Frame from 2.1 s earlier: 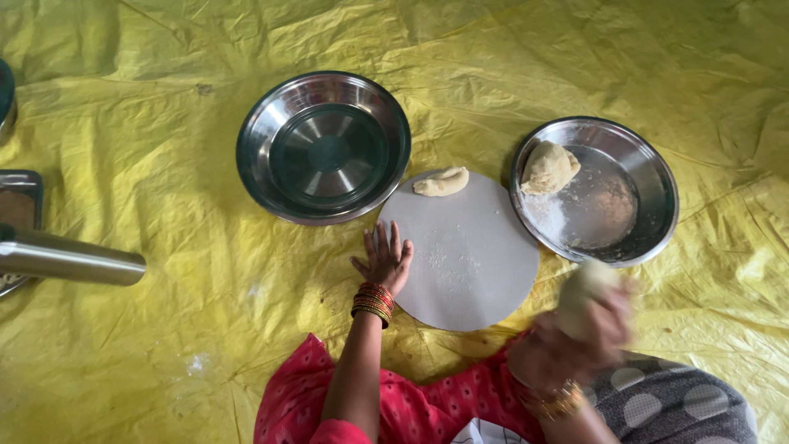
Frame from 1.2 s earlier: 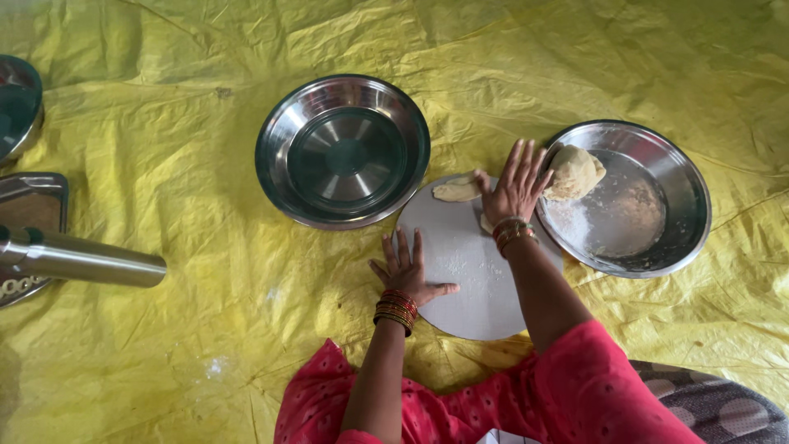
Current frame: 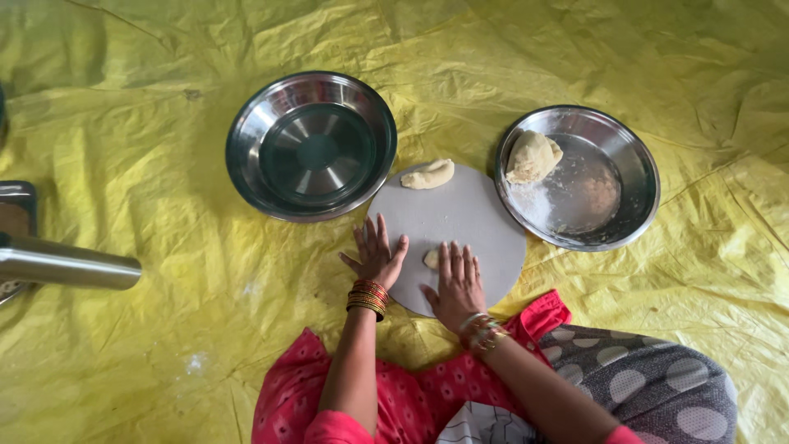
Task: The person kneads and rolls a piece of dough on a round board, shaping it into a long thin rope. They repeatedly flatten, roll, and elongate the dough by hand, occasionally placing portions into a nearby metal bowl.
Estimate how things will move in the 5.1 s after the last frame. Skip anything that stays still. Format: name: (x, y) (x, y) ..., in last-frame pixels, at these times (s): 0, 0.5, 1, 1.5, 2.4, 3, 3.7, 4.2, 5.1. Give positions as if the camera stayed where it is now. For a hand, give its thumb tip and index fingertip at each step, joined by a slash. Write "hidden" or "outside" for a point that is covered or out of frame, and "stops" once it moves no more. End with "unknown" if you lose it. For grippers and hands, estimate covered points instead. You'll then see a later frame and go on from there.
hand-rolled dough piece: (440, 260) (457, 267) (459, 267) (452, 269) (506, 236) hidden hidden (456, 274) (442, 292)
small folded dough lump: (428, 175) (428, 175) (428, 175) (428, 175) (428, 175) (446, 172) (438, 176) stops
left hand: (410, 239)/(378, 215) (448, 279)/(449, 248) (457, 281)/(444, 254) (449, 279)/(447, 257) (420, 264)/(431, 250) (429, 171)/(440, 152) (448, 207)/(447, 184) (415, 238)/(418, 228) (395, 261)/(393, 256)
right hand: (420, 285)/(445, 243) (456, 284)/(457, 255) (461, 278)/(452, 258) (450, 287)/(444, 258) (526, 230)/(501, 218) (448, 261)/(451, 246) (443, 265)/(451, 238) (456, 245)/(470, 220) (405, 315)/(423, 273)

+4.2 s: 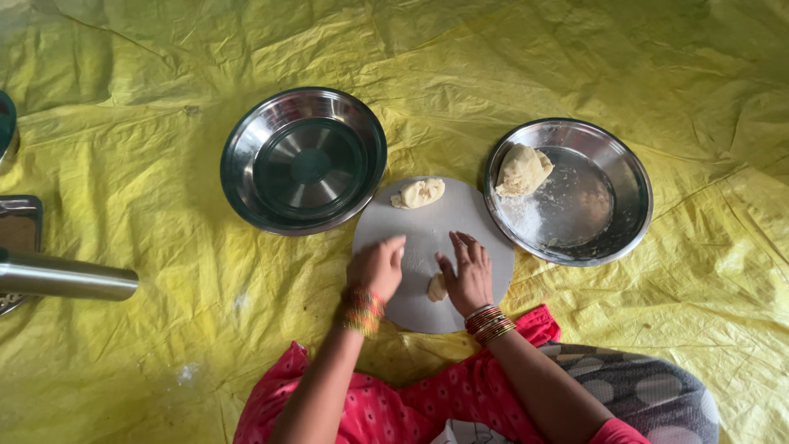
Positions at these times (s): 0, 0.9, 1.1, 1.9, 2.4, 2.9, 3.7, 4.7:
hand-rolled dough piece: (439, 287) (427, 306) (430, 290) (442, 230) (414, 272) (462, 295) hidden (459, 240)
left hand: (397, 253)/(401, 243) (382, 275)/(380, 269) (385, 284)/(384, 272) (392, 261)/(380, 272) (397, 250)/(379, 274) (401, 254)/(376, 275) (397, 255)/(382, 258) (383, 273)/(385, 270)
right hand: (439, 259)/(453, 233) (390, 329)/(408, 287) (419, 236)/(456, 211) (433, 187)/(479, 167) (417, 276)/(414, 256) (405, 266)/(446, 238) (444, 304)/(439, 293) (448, 212)/(495, 182)

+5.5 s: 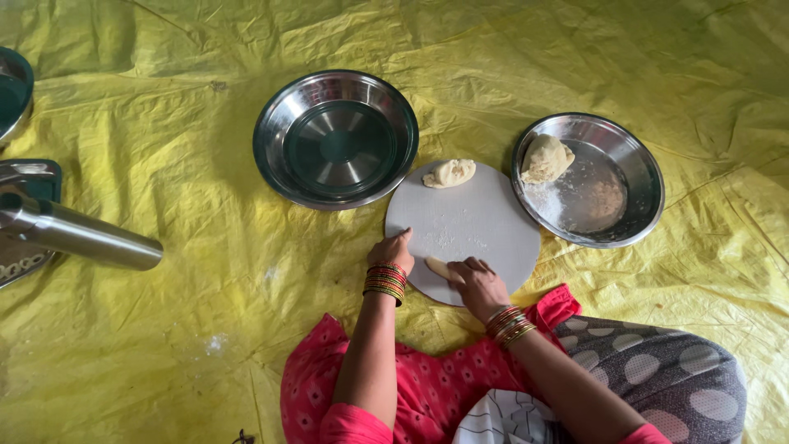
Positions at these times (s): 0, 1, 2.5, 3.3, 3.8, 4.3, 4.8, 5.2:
hand-rolled dough piece: (445, 271) (479, 269) (466, 270) (459, 269) (455, 268) (454, 257) (451, 219) (448, 260)
small folded dough lump: (450, 174) (450, 174) (596, 156) (574, 193) stops
left hand: (401, 251)/(409, 227) (403, 251)/(408, 234) (413, 254)/(406, 238) (403, 257)/(402, 241) stops
right hand: (453, 281)/(450, 262) (417, 271)/(453, 240) (573, 164)/(617, 159) (439, 217)/(477, 175) (437, 271)/(443, 245) (444, 266)/(456, 229) (443, 190)/(470, 162) (438, 272)/(463, 225)

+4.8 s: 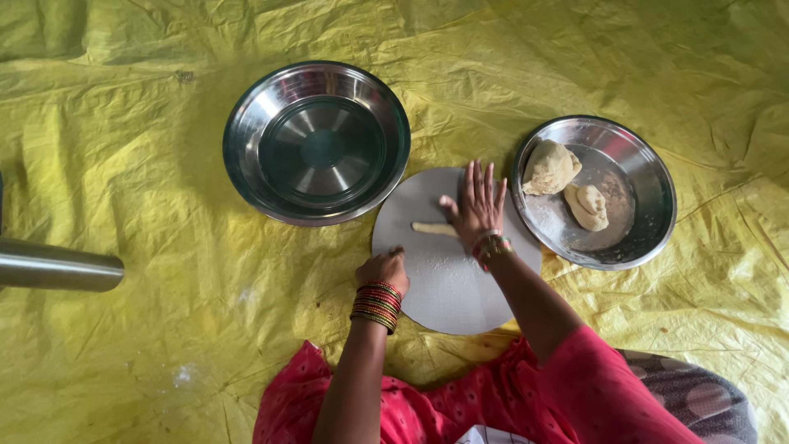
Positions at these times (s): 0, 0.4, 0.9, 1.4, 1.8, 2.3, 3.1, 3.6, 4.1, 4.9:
hand-rolled dough piece: (449, 229) (446, 278) (440, 261) (459, 277) (468, 241) (470, 256) (453, 281) (451, 289) (458, 232) (449, 298)
left hand: (394, 272)/(397, 251) (398, 268)/(395, 254) (395, 263)/(398, 252) (385, 254)/(387, 232) (383, 267)/(372, 222) (383, 261)/(368, 217) (385, 264)/(371, 213) (385, 265)/(371, 218) (380, 264)/(370, 220) (417, 272)/(411, 255)
right hand: (440, 198)/(471, 164) (435, 291)/(463, 238) (426, 261)/(460, 215) (391, 282)/(413, 239) (406, 187)/(441, 159) (398, 226)/(431, 189) (410, 267)/(449, 231) (401, 289)/(440, 252) (433, 182)/(480, 154) (470, 318)/(481, 294)

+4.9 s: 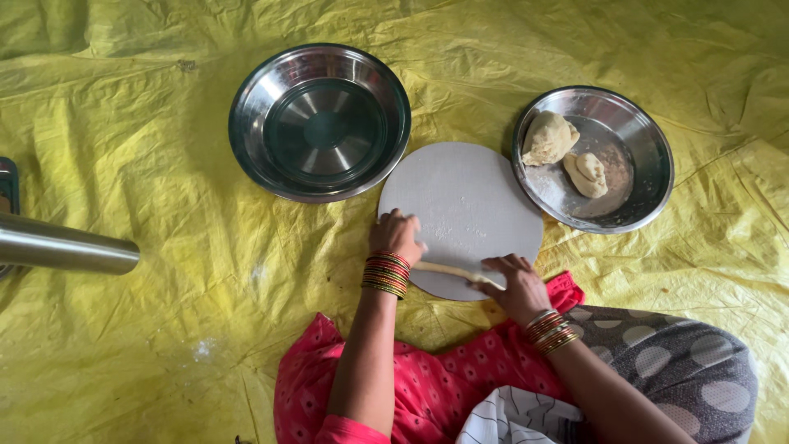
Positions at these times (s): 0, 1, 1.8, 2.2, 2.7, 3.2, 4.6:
hand-rolled dough piece: (454, 271) (472, 226) (519, 192) (465, 244) (474, 251) stops
bent dough strip: hidden hidden (392, 205) (443, 187) (432, 186) stops
floury steel bowl: (593, 159) (593, 159) (593, 159) (593, 159) (602, 154) (596, 158) (589, 134)
left hand: (422, 246)/(414, 230) (465, 233)/(468, 225) (371, 198)/(369, 192) (430, 174)/(405, 176) (427, 246)/(389, 209) (426, 249)/(392, 212) (430, 253)/(396, 212)
right hand: (475, 287)/(484, 264) (493, 236)/(482, 214) (522, 200)/(520, 182) (457, 249)/(457, 233) (606, 193)/(663, 218) (594, 201)/(634, 228) (584, 165)/(583, 157)

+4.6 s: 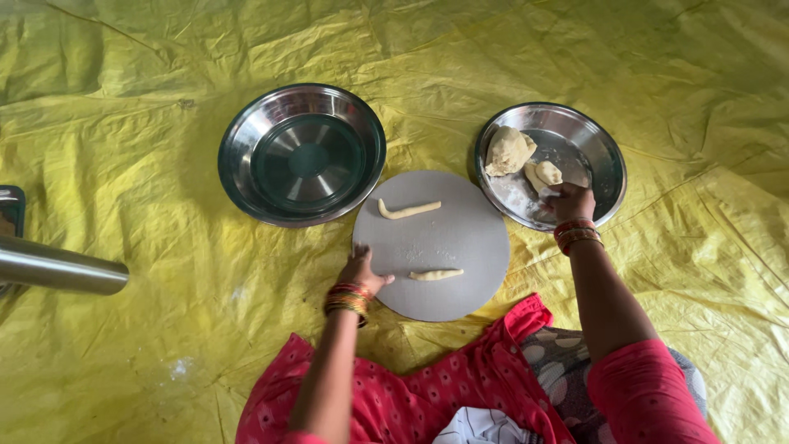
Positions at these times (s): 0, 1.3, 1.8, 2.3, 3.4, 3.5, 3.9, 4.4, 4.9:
hand-rolled dough piece: (436, 274) (436, 274) (436, 274) (436, 274) (436, 265) (440, 249) (448, 247) (430, 276) (423, 235)
left hand: (397, 274)/(367, 235) (352, 241)/(391, 219) (360, 241)/(415, 224) (362, 245)/(402, 221) (376, 279)/(348, 239) (375, 279)/(350, 242) (365, 258)/(351, 241) stops
right hand: (549, 196)/(548, 188) (371, 243)/(390, 213) (383, 209)/(411, 168) (382, 252)/(405, 214) (380, 276)/(414, 235) (384, 241)/(416, 201) (393, 226)/(426, 189) (441, 239)/(473, 212) (400, 205)/(436, 170)

